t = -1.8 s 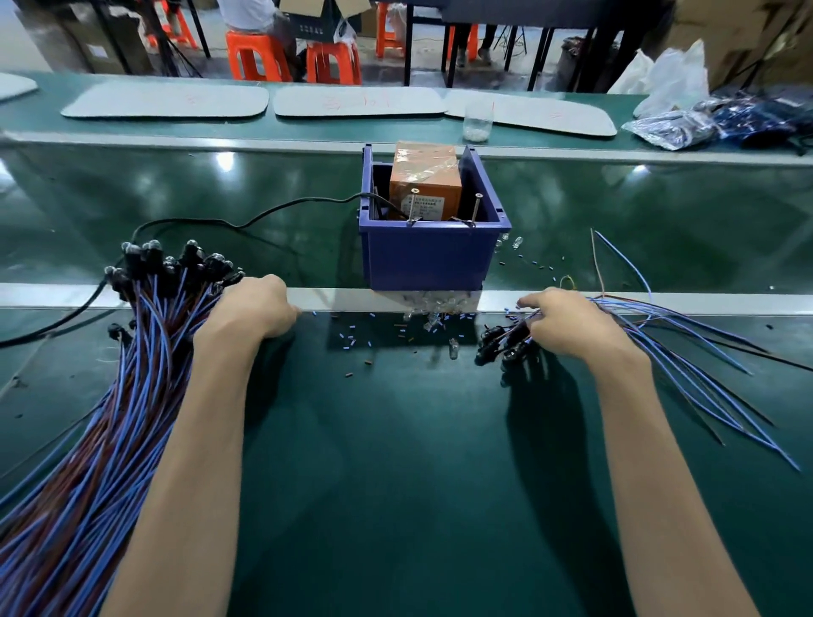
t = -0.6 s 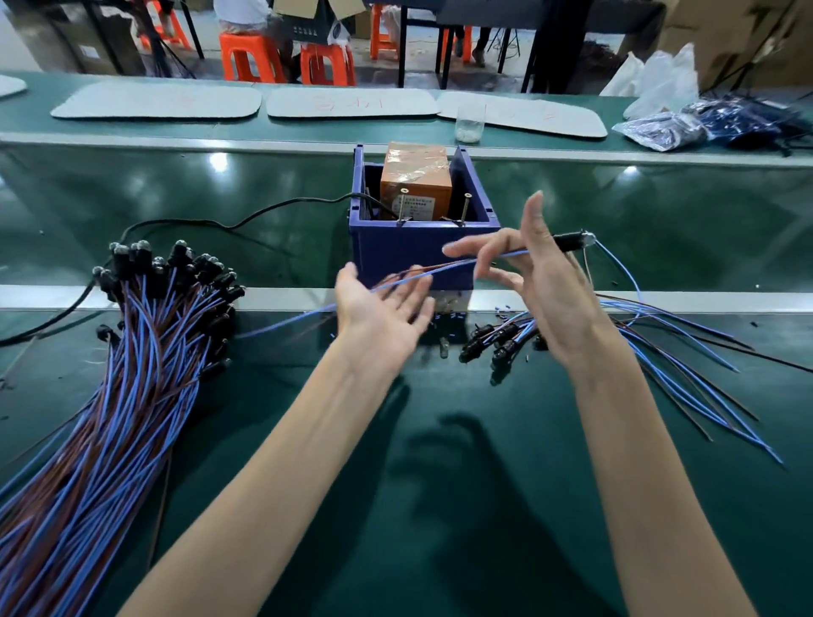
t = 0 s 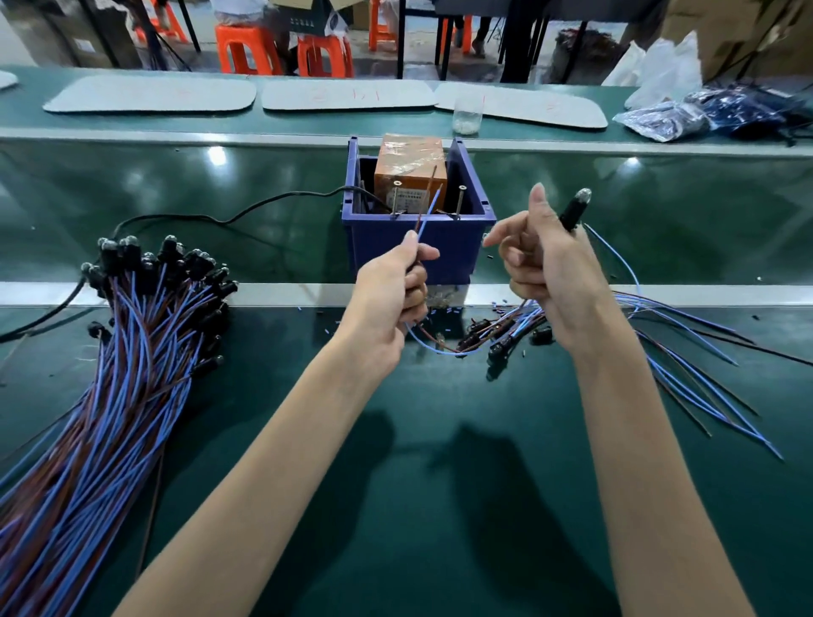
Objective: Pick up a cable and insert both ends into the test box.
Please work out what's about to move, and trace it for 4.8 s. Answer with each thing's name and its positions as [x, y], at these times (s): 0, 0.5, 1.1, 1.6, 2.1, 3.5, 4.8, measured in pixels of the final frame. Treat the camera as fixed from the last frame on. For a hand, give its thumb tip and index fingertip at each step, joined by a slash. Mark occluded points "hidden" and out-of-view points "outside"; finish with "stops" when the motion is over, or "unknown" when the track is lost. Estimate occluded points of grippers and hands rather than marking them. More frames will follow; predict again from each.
blue and brown cable with bulb socket: [460, 352] [436, 375] [442, 381] [451, 375] [474, 329] stops
left hand: [412, 233]/[432, 255] [412, 244]/[419, 251] [430, 255]/[432, 258] [403, 244]/[406, 244] [355, 232]/[362, 201] [367, 243]/[376, 224] [362, 244]/[379, 223]
right hand: [530, 186]/[486, 244] [422, 239]/[411, 282] [416, 286]/[418, 281] [438, 268]/[448, 269] [497, 237]/[495, 199] [500, 252]/[479, 228] [505, 260]/[479, 236]

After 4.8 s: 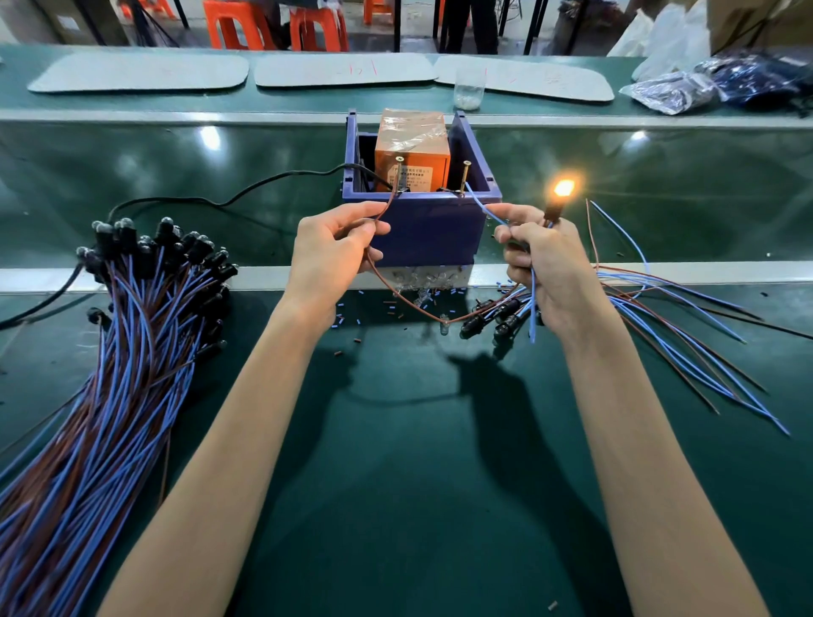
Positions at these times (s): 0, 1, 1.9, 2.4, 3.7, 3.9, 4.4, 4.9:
blue and brown cable with bulb socket: [476, 314] [523, 343] [562, 292] hidden hidden hidden hidden hidden
blue and brown cable with bulb socket: hidden hidden hidden hidden [365, 319] [386, 288] [456, 241] [466, 274]
left hand: [364, 224]/[382, 202] [431, 317]/[449, 318] [299, 298]/[286, 296] [248, 341]/[253, 329] [447, 226]/[431, 217] [451, 211]/[461, 257] [351, 237]/[371, 229] [360, 213]/[330, 197]
right hand: [511, 238]/[485, 213] [559, 182]/[538, 244] [533, 301]/[513, 276] [497, 296]/[497, 275] [428, 274]/[418, 256] [456, 225]/[452, 214] [540, 163]/[525, 164] [519, 181]/[507, 182]

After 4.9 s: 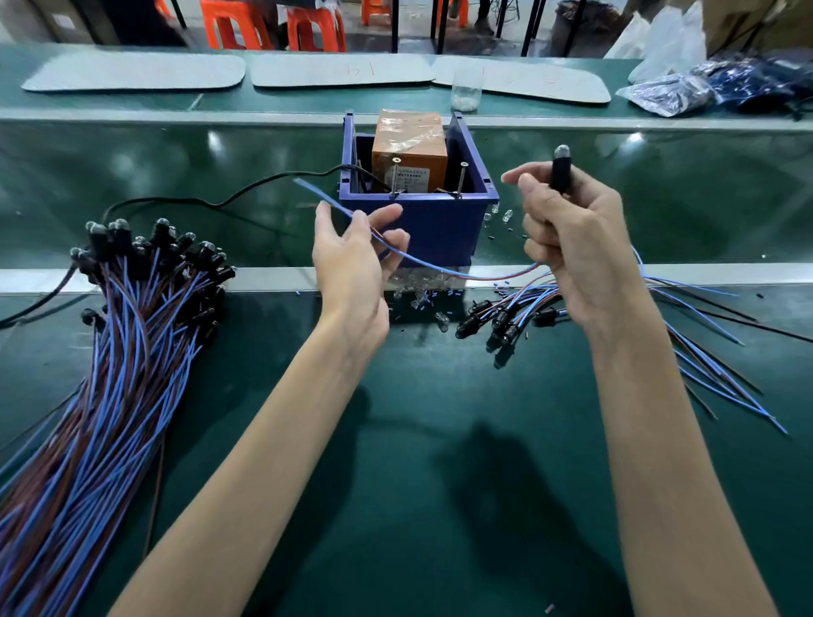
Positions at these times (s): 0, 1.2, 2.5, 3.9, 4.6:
blue and brown cable with bulb socket: [464, 276] [480, 346] [476, 305] stops
left hand: [357, 215]/[327, 199] [471, 276]/[471, 271] [379, 220]/[375, 181] [340, 239]/[365, 220] [335, 241]/[366, 224]
right hand: [517, 183]/[504, 185] [464, 252]/[468, 255] [507, 216]/[509, 186] [504, 231]/[483, 208] [506, 230]/[483, 209]

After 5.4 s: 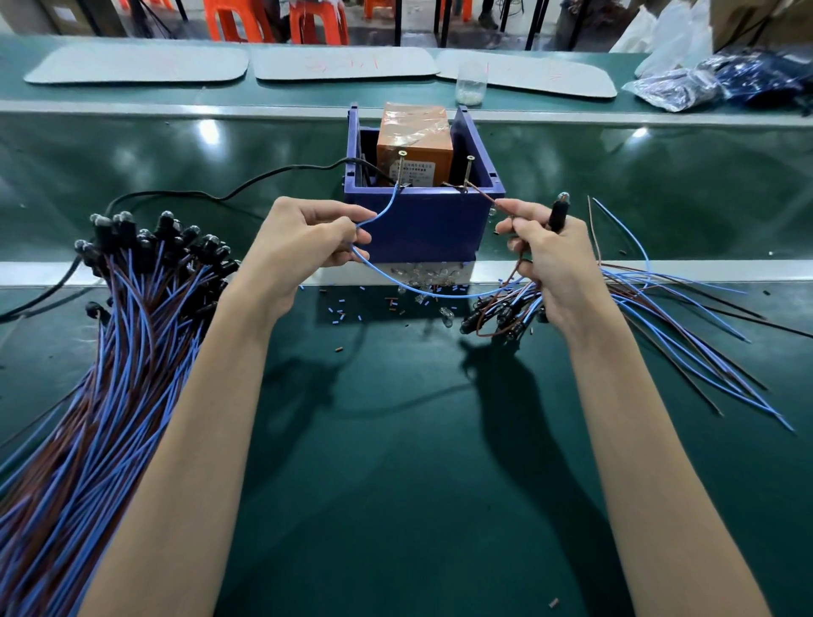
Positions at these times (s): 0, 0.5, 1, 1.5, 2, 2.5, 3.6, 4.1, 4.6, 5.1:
blue and brown cable with bulb socket: [483, 294] [486, 294] [510, 319] [549, 218] [495, 247] stops
blue and brown cable with bulb socket: hidden hidden hidden hidden hidden hidden [250, 320] [347, 313] [428, 269] [490, 320]
left hand: [342, 234]/[374, 217] [343, 233]/[374, 217] [390, 328]/[409, 332] [372, 331]/[380, 323] [236, 340]/[209, 345] [260, 302]/[232, 295] [356, 265]/[371, 242] [463, 294]/[460, 203] [384, 249]/[424, 250] [430, 220]/[466, 243]
right hand: [518, 227]/[495, 204] [521, 226]/[503, 205] [636, 145]/[575, 213] [544, 254]/[526, 225] [499, 298]/[494, 273] [492, 294]/[492, 271] [421, 279]/[409, 272] [433, 247]/[420, 252] [564, 152]/[534, 191] [575, 175]/[568, 167]

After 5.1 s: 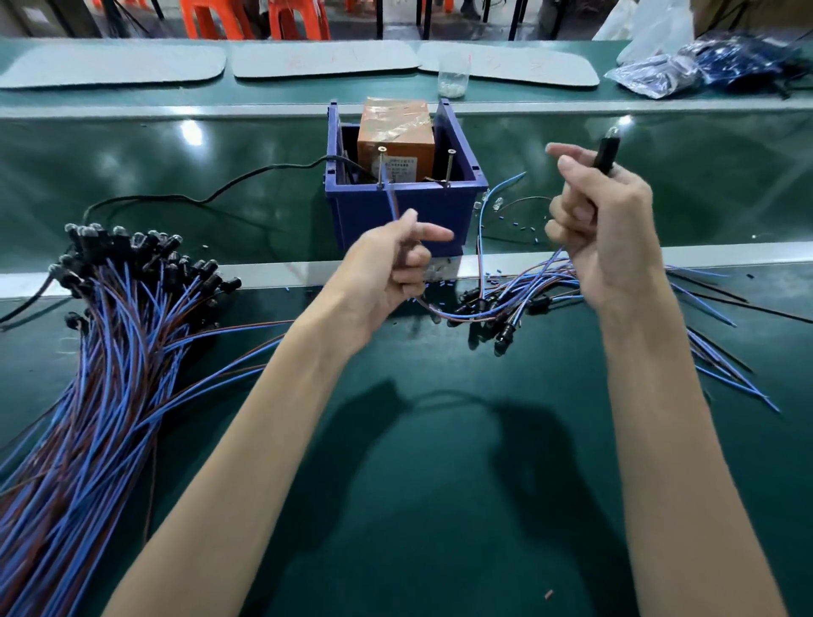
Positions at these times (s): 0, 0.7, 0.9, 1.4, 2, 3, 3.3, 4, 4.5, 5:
blue and brown cable with bulb socket: [476, 315] [445, 361] [443, 348] [453, 308] [457, 298] [457, 288] [456, 288] [457, 287] [465, 309] [603, 118]
left hand: [412, 216]/[449, 239] [435, 266]/[448, 273] [424, 238]/[450, 243] [349, 226]/[344, 181] [341, 213]/[351, 195] [323, 219]/[359, 208] [321, 220]/[358, 207] [321, 218]/[359, 207] [379, 302]/[406, 322] [341, 334]/[337, 307]
right hand: [555, 167]/[547, 158] [422, 245]/[417, 248] [434, 224]/[436, 234] [497, 219]/[490, 207] [486, 217]/[473, 196] [496, 221]/[476, 201] [497, 221]/[474, 202] [496, 220]/[473, 202] [506, 186]/[475, 231] [573, 139]/[559, 94]

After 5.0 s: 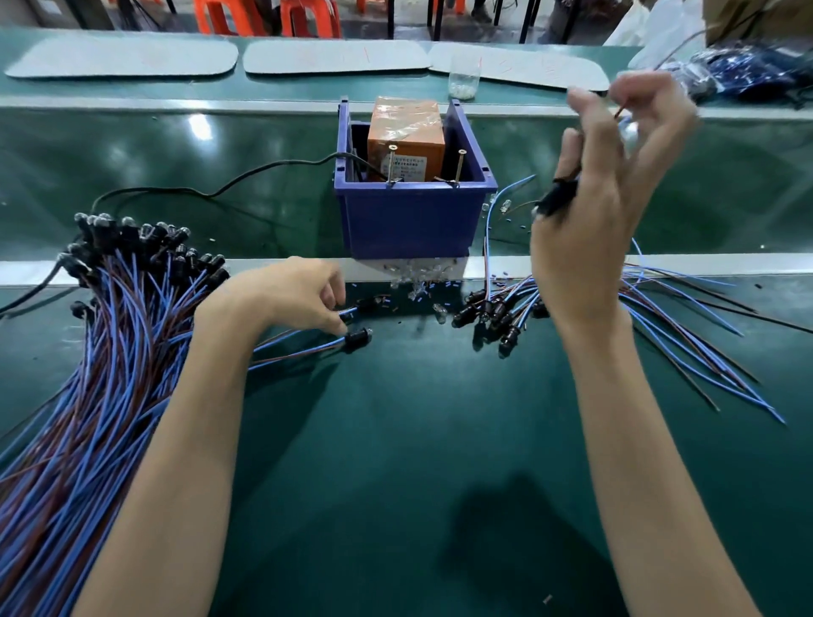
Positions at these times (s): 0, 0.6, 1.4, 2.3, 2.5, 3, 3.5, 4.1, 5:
blue and brown cable with bulb socket: [619, 121] [557, 274] hidden hidden hidden hidden hidden hidden hidden
blue and brown cable with bulb socket: [165, 405] [194, 388] [340, 337] [470, 333] [461, 346] [460, 343] [457, 325] [466, 296] [466, 298]
left hand: [345, 331]/[342, 304] [341, 347]/[348, 328] [438, 248]/[445, 218] [431, 215]/[442, 247] [449, 248]/[450, 264] [446, 229]/[460, 255] [397, 201]/[432, 219] [355, 208]/[343, 165] [355, 213]/[357, 189]
right hand: [587, 141]/[575, 95] [533, 278]/[486, 279] [428, 239]/[413, 249] [476, 203]/[468, 238] [451, 227]/[445, 240] [452, 224]/[453, 228] [491, 192]/[491, 200] [513, 206]/[503, 197] [499, 204]/[490, 196]

